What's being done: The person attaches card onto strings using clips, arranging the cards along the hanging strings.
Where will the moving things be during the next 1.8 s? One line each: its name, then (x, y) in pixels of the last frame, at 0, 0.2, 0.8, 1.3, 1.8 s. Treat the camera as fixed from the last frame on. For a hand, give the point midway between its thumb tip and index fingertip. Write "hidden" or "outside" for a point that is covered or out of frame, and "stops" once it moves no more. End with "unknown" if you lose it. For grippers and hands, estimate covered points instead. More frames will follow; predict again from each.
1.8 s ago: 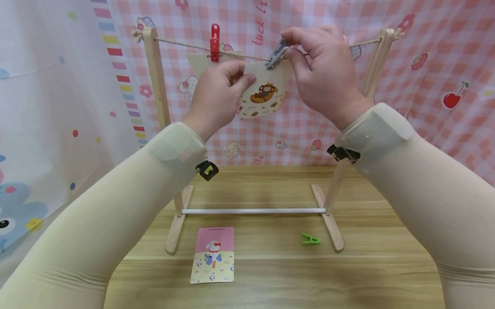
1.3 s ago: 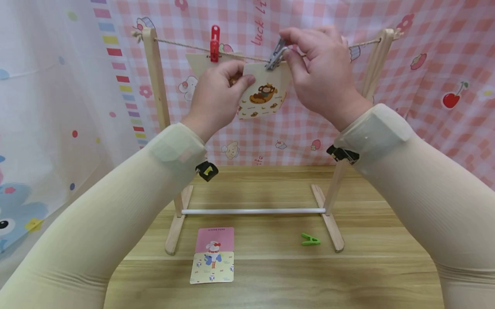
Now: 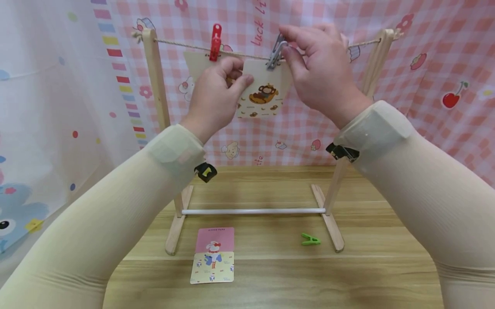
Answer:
white monkey card: (264, 90) (263, 90) (265, 89) (270, 90) (274, 88)
gray clip: (276, 52) (276, 51) (277, 45) stops

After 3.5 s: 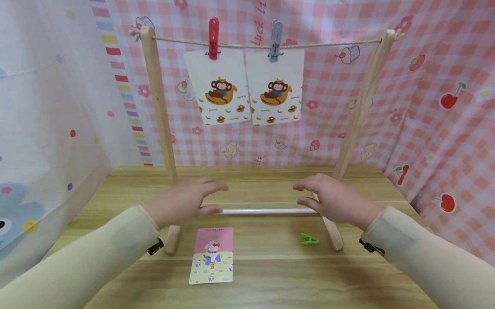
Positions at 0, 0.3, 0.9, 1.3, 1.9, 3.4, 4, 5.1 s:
left hand: (225, 198) (221, 213) (219, 231) (217, 242) (216, 243) (217, 240) (218, 238) (220, 234)
right hand: (293, 194) (296, 214) (300, 233) (301, 239) (302, 238) (301, 238) (298, 239) (297, 235)

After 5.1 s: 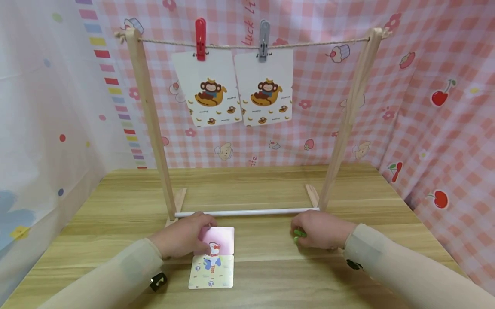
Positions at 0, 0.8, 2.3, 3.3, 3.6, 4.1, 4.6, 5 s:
pink and yellow cartoon card: (213, 257) (218, 252) (232, 230) (235, 227) (236, 218) (241, 204) (249, 189) (256, 177)
green clip: (299, 233) (297, 226) (293, 214) (292, 207) (292, 201) (297, 188) (298, 175) (301, 164)
left hand: (215, 236) (222, 221) (223, 210) (226, 212) (228, 206) (234, 195) (243, 180) (248, 170)
right hand: (292, 235) (291, 224) (288, 213) (288, 205) (290, 199) (294, 186) (297, 175) (301, 165)

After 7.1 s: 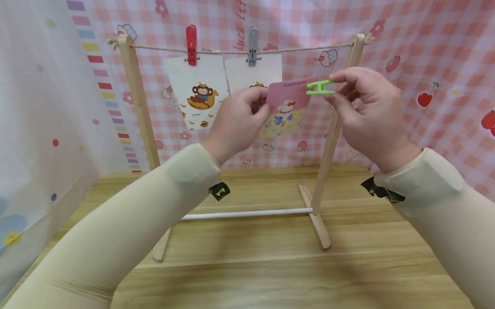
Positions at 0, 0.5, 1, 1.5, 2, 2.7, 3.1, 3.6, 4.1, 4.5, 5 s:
pink and yellow cartoon card: (285, 108) (296, 95) (300, 88) stops
green clip: (320, 88) (326, 64) (326, 49) (324, 45) (321, 48) (317, 53) stops
left hand: (273, 105) (281, 90) (285, 82) (285, 79) (285, 79) (283, 81) (283, 81) stops
right hand: (323, 89) (327, 66) (326, 50) (323, 45) (321, 47) (315, 52) (314, 53) (316, 54) (315, 55) (315, 52) (316, 49)

